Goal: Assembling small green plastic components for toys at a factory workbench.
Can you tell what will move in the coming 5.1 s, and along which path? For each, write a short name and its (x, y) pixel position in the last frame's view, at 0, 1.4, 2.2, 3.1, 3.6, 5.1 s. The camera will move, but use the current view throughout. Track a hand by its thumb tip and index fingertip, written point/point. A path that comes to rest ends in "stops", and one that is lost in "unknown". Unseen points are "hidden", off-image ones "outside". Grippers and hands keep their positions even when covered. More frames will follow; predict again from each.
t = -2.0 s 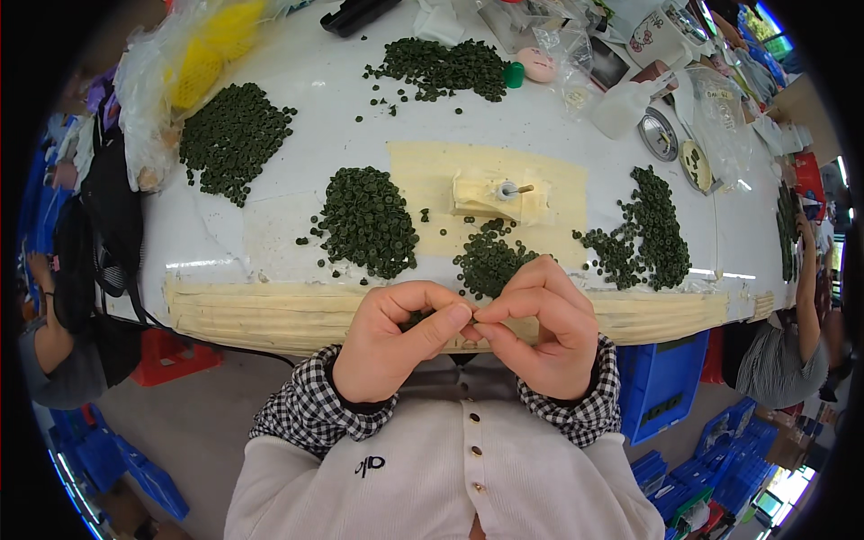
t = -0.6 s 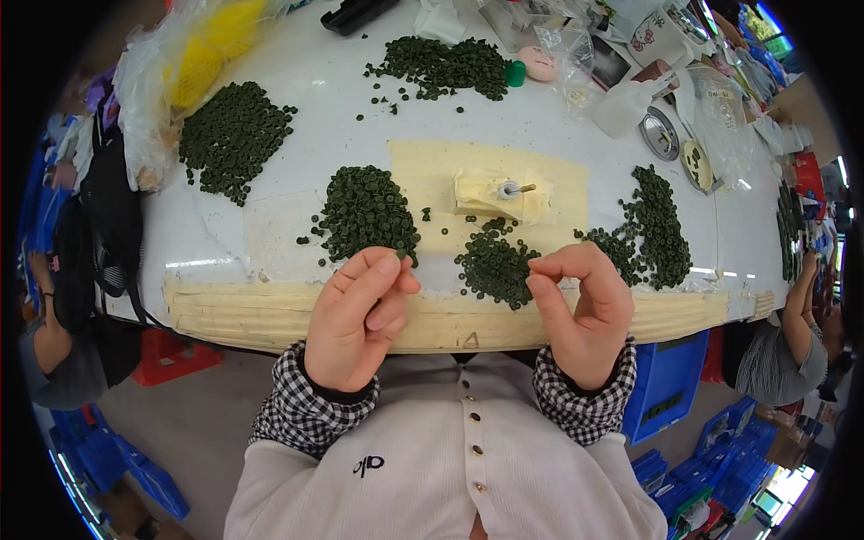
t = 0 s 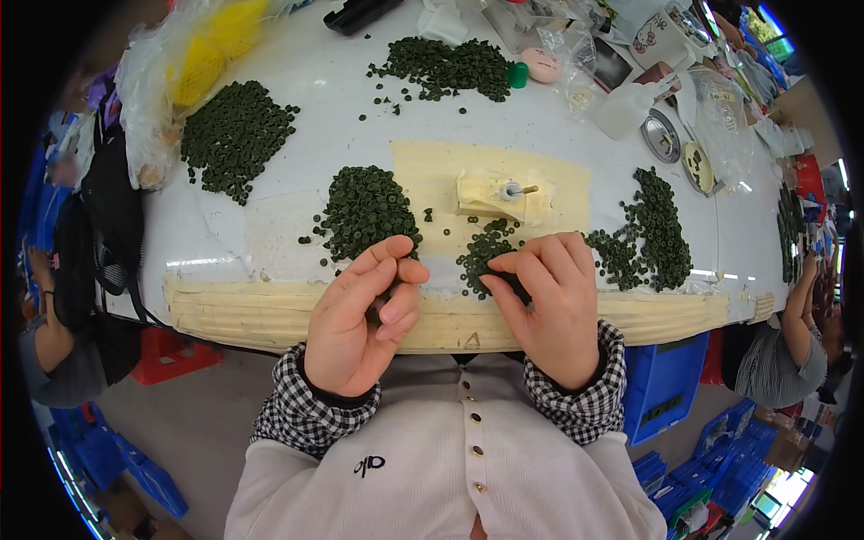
handful of small green plastic parts: (379, 305) (402, 319) (404, 294) (415, 302) (406, 306) (415, 319)
small green plastic wheel: hidden hidden (450, 285) (462, 299) (470, 295) (476, 318)
left hand: (379, 261)/(406, 244) (413, 272)/(446, 258) (431, 285)/(452, 273) (442, 302)/(457, 288) (457, 306)/(459, 287) (463, 320)/(474, 315)
right hand: (501, 281)/(508, 267) (505, 277)/(510, 270) (505, 289)/(509, 279) (492, 310)/(488, 292) (488, 301)/(490, 285) (486, 323)/(488, 303)

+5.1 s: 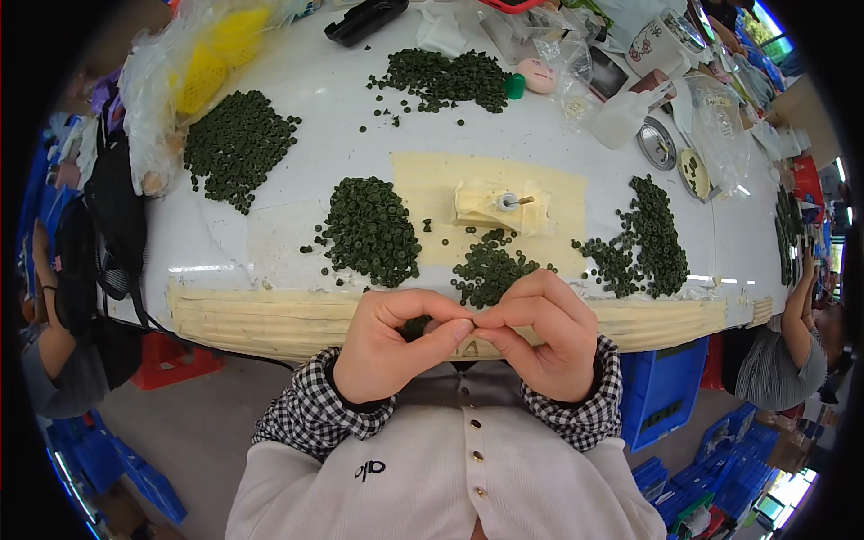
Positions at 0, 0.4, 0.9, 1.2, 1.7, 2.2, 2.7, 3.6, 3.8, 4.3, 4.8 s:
handful of small green plastic parts: (414, 327) (410, 328) (376, 315) (356, 307) (391, 331) (416, 319) (414, 318) (410, 316) (407, 319) (404, 316) (416, 322)
small green plastic wheel: (474, 325) (470, 320) (428, 293) hidden hidden hidden hidden hidden hidden hidden hidden
small green plastic wheel: hidden hidden hidden hidden hidden hidden hidden (458, 311) (463, 315) (460, 312) (467, 329)
left hand: (461, 328)/(472, 323) (456, 327)/(464, 319) (410, 297)/(424, 299) (352, 270)/(370, 270) (385, 278)/(422, 287) (436, 315)/(459, 307) (431, 300)/(456, 291) (441, 321)/(452, 302) (449, 328)/(450, 308) (446, 322)/(448, 305) (450, 330)/(462, 318)
right hand: (484, 331)/(486, 311) (484, 324)/(485, 310) (508, 304)/(510, 285) (501, 295)/(504, 283) (494, 289)/(493, 277) (511, 298)/(501, 275) (507, 299)/(501, 278) (483, 315)/(481, 301) (481, 316)/(479, 302) (477, 328)/(469, 303) (481, 335)/(479, 321)

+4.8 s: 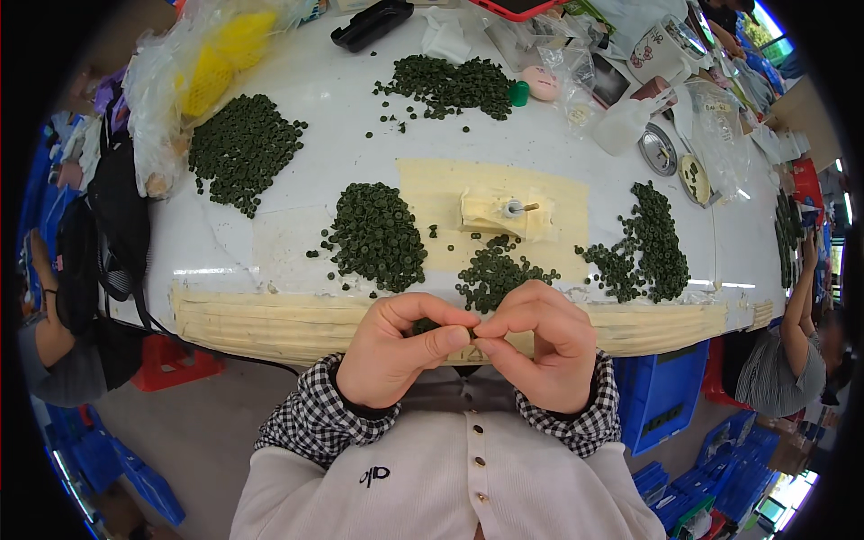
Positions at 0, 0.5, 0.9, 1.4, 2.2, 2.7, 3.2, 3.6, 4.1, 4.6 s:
handful of small green plastic parts: (423, 327) (418, 331) (411, 337) (367, 314) (393, 336) (412, 351) hidden hidden hidden hidden
left hand: (456, 334)/(468, 323) (457, 333)/(469, 327) (455, 331)/(463, 323) (369, 275)/(381, 273) (393, 277)/(423, 289) (430, 301)/(457, 315) (435, 307)/(466, 302) (436, 304)/(460, 298) (442, 298)/(467, 281) (442, 306)/(463, 291)
right hand: (486, 339)/(485, 326) (484, 333)/(485, 320) (480, 332)/(481, 317) (506, 301)/(511, 287) (503, 295)/(505, 283) (495, 300)/(501, 289) (494, 316)/(490, 298) (502, 309)/(496, 288) (501, 308)/(500, 281) (497, 321)/(492, 305)

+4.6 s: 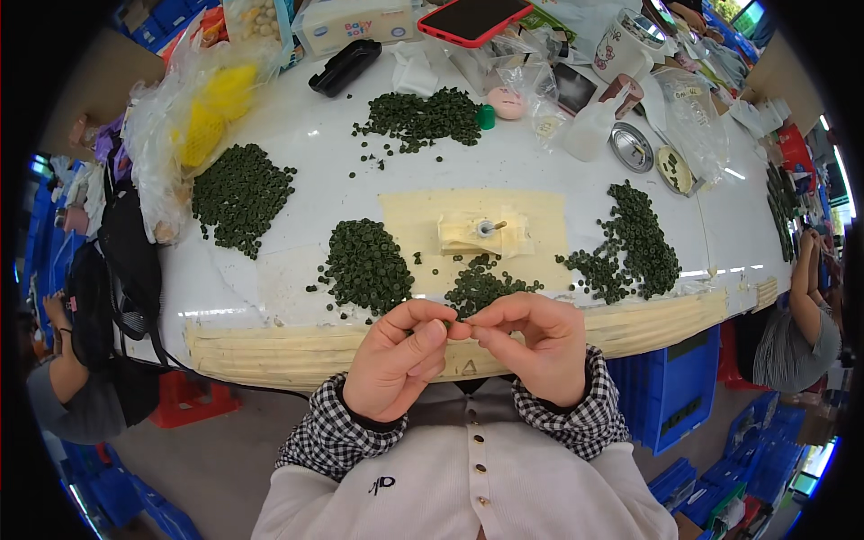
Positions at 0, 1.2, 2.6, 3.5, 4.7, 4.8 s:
handful of small green plastic parts: hidden hidden (400, 334) (415, 338) (407, 352) (406, 353)
small green plastic wheel: hidden (445, 314) (448, 315) (459, 337) stops
left hand: (429, 325)/(448, 309) (430, 322)/(442, 304) (435, 324)/(442, 304) (444, 336)/(454, 331) (449, 343)/(456, 335) (449, 344)/(456, 337)

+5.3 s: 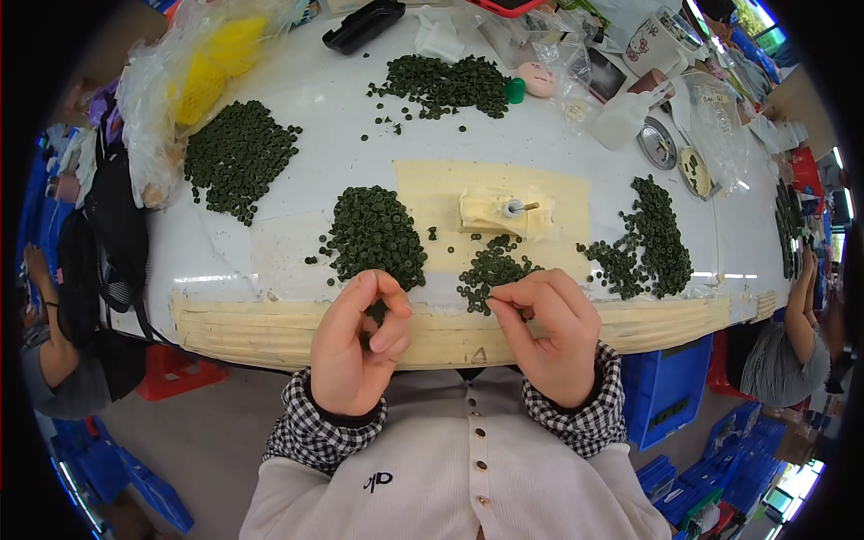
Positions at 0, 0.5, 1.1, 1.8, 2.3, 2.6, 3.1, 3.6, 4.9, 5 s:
handful of small green plastic parts: (371, 324) (371, 330) (408, 347) (416, 334) (422, 325) (426, 319) (420, 326) (424, 332) (397, 344) (394, 345)
small green plastic wheel: hidden hidden hidden hidden (462, 307) (469, 313) (475, 323) (473, 332) hidden hidden
left hand: (364, 280)/(388, 288) (362, 279)/(391, 265) (420, 295)/(451, 289) (440, 308)/(463, 301) (446, 309)/(466, 294) (452, 321)/(467, 302) (469, 335)/(469, 311) (460, 335)/(468, 321) (431, 351)/(434, 341) (426, 352)/(431, 342)
right hand: (501, 306)/(507, 292) (466, 290)/(473, 284) (505, 294)/(504, 281) (503, 315)/(506, 305) (498, 316)/(507, 307) (494, 318)/(501, 309) (491, 322)/(496, 312) (489, 333)/(495, 319) (471, 362)/(482, 348) (466, 368)/(476, 350)

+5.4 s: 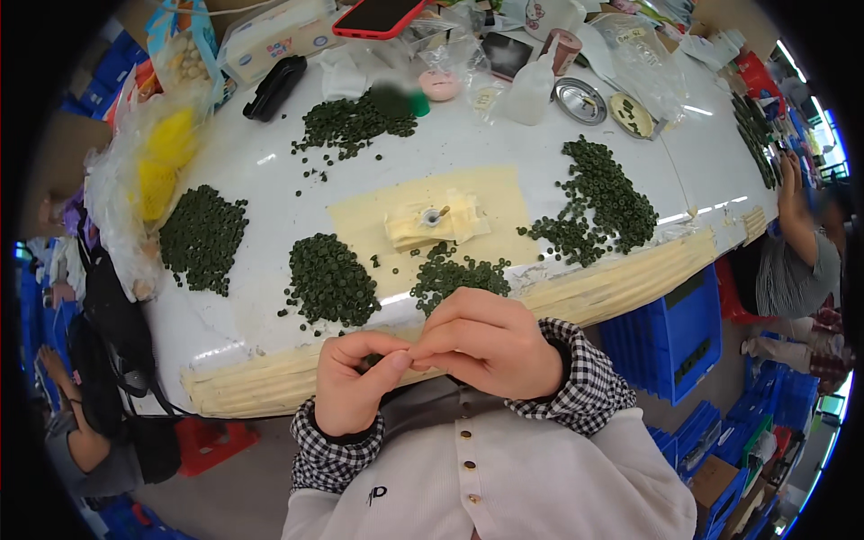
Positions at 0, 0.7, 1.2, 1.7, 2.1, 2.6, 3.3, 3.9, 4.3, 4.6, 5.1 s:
small green plastic wheel: hidden (427, 337) (425, 337) (414, 339) (381, 340) hidden hidden hidden hidden hidden hidden
left hand: (398, 357)/(410, 352) (420, 345)/(425, 334) (419, 346)/(421, 333) (408, 344)/(411, 337) (371, 344)/(377, 340) (302, 314)/(312, 300) (332, 322)/(353, 295) (372, 341)/(386, 327) (377, 358)/(392, 343) (384, 359)/(402, 350) (375, 345)/(389, 344)
right hand: (426, 358)/(423, 346) (441, 336)/(434, 325) (441, 336)/(436, 325) (432, 338)/(427, 329) (427, 347)/(418, 334) (525, 281)/(533, 275) (523, 281)/(525, 277) (487, 296)/(480, 285) (427, 349)/(424, 338) (422, 362)/(421, 351) (417, 359)/(414, 343)

